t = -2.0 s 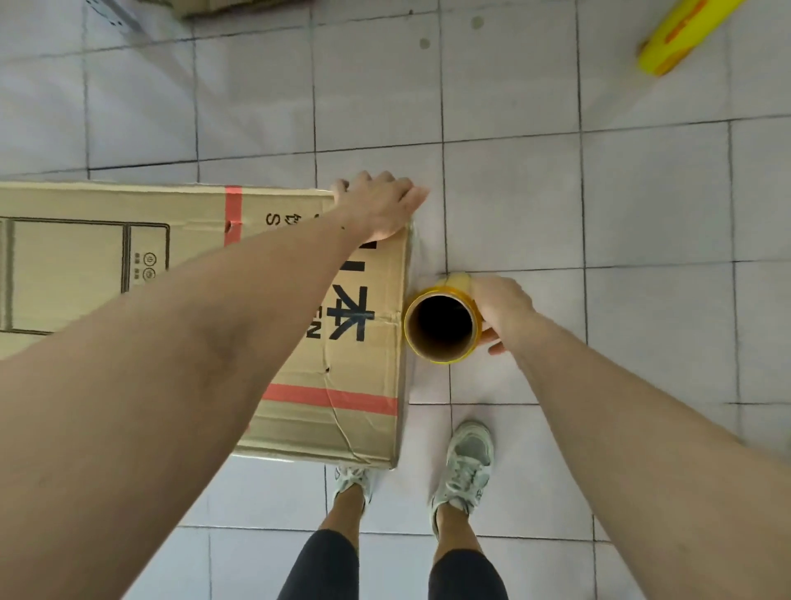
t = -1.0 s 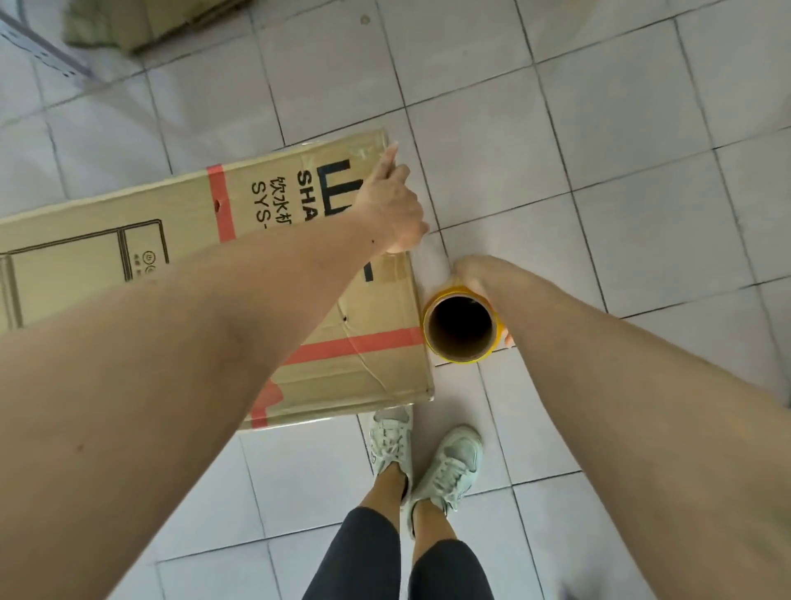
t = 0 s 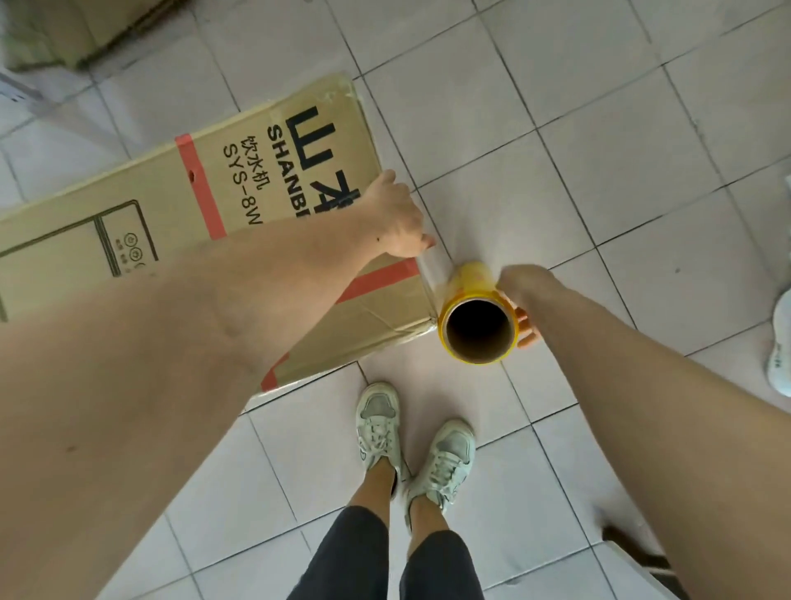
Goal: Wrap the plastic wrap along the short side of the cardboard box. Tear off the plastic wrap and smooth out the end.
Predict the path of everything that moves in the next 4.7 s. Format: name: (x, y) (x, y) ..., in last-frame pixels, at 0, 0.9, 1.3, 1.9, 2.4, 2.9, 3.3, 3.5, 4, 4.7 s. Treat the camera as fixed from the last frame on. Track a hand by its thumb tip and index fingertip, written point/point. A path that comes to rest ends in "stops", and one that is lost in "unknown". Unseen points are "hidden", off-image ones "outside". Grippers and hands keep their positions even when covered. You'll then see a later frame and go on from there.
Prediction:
yellow roll of plastic wrap: (476, 315) (416, 383) (385, 399) (341, 423) (307, 437) (253, 439) (232, 461) (218, 494) (208, 452) (161, 477)
left hand: (430, 240)/(385, 233) (424, 301)/(432, 253) (392, 361)/(385, 312) (349, 392)/(340, 350) (324, 423)/(320, 374) (280, 470)/(278, 419) (244, 463)/(245, 410) (237, 457)/(236, 415) (201, 475)/(187, 432) (170, 489)/(130, 447)
right hand: (499, 290)/(499, 303) (439, 388)/(433, 392) (429, 380)/(402, 384) (381, 399)/(346, 398) (356, 414)/(321, 396) (320, 429)/(303, 411) (281, 443)/(272, 433) (329, 412)/(333, 402) (261, 422)/(263, 410) (199, 456)/(222, 429)

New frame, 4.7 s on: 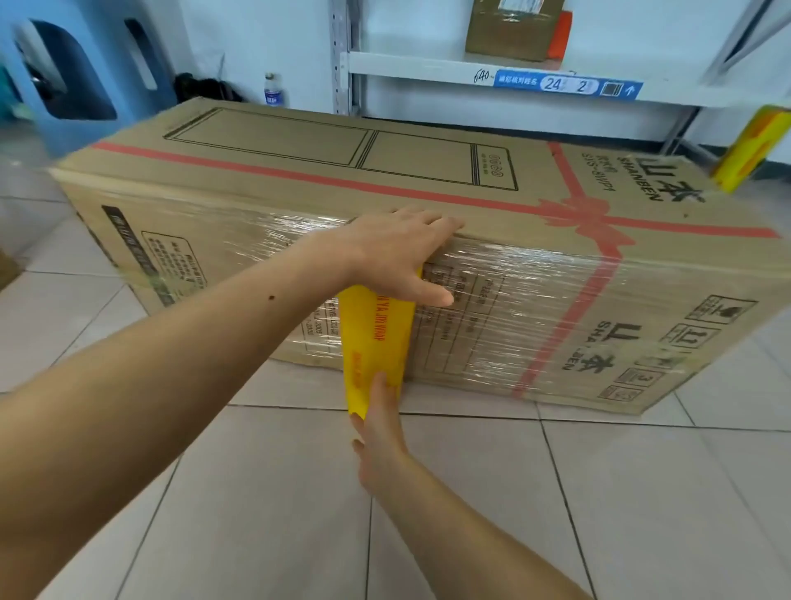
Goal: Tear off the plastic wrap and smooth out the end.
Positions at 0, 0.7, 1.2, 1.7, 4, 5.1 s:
left hand: (447, 295)/(460, 219) (419, 273)/(439, 254) (421, 276)/(430, 264) (435, 288)/(430, 265) (416, 362)/(411, 324) (398, 378)/(397, 366)
right hand: (375, 370)/(379, 385) (448, 261)/(451, 249) (442, 245)/(444, 249) (441, 241)/(442, 246) (477, 306)/(443, 317) (455, 326)/(425, 343)

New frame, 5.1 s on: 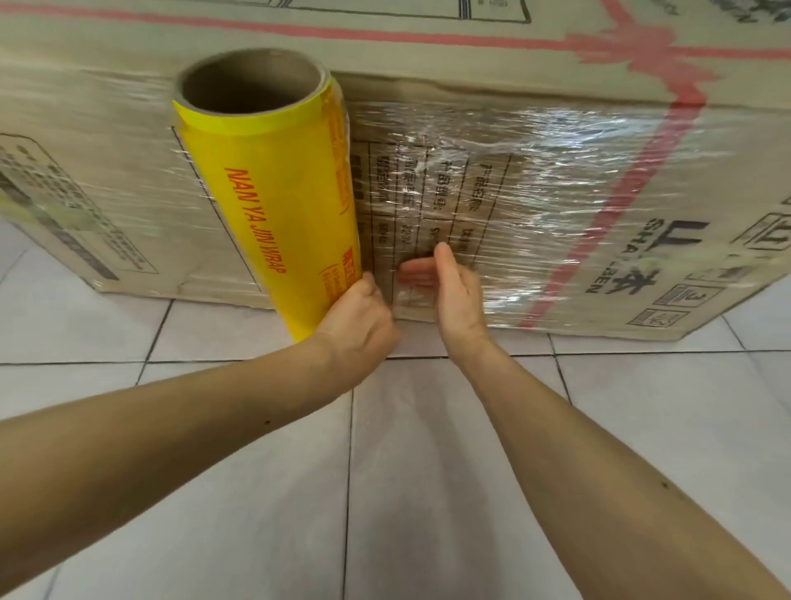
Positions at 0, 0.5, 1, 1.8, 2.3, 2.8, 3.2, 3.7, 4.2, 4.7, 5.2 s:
right hand: (443, 244)/(405, 270) (438, 283)/(405, 308) (415, 298)/(393, 310) (413, 168)/(393, 196) (466, 147)/(451, 185) (554, 97)/(520, 160) (545, 171)/(512, 225) (486, 271)/(476, 284) (479, 302)/(471, 305) (508, 263)/(497, 261) (537, 162)/(523, 173)

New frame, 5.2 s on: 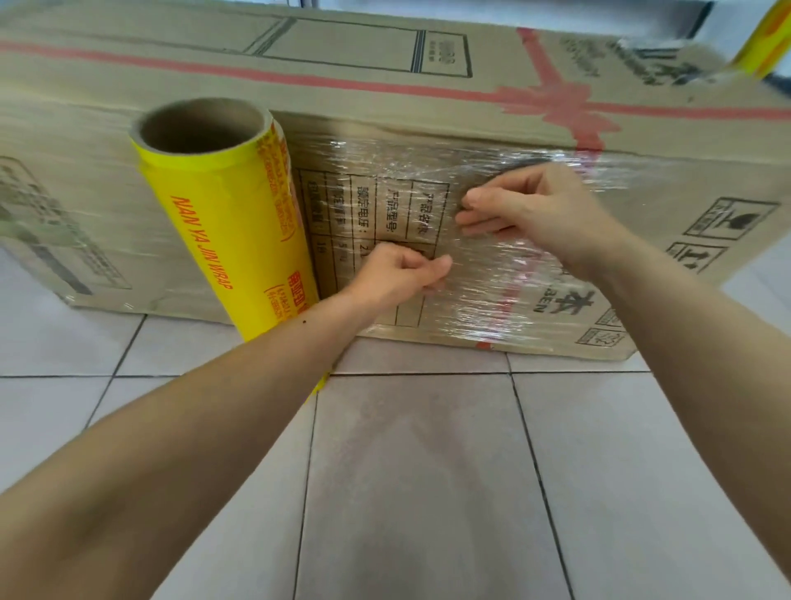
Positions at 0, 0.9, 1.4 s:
left hand: (452, 261)/(444, 279) (413, 289)/(385, 173) (411, 290)/(457, 221)
right hand: (466, 196)/(459, 205) (482, 281)/(444, 252) (514, 338)/(462, 315)

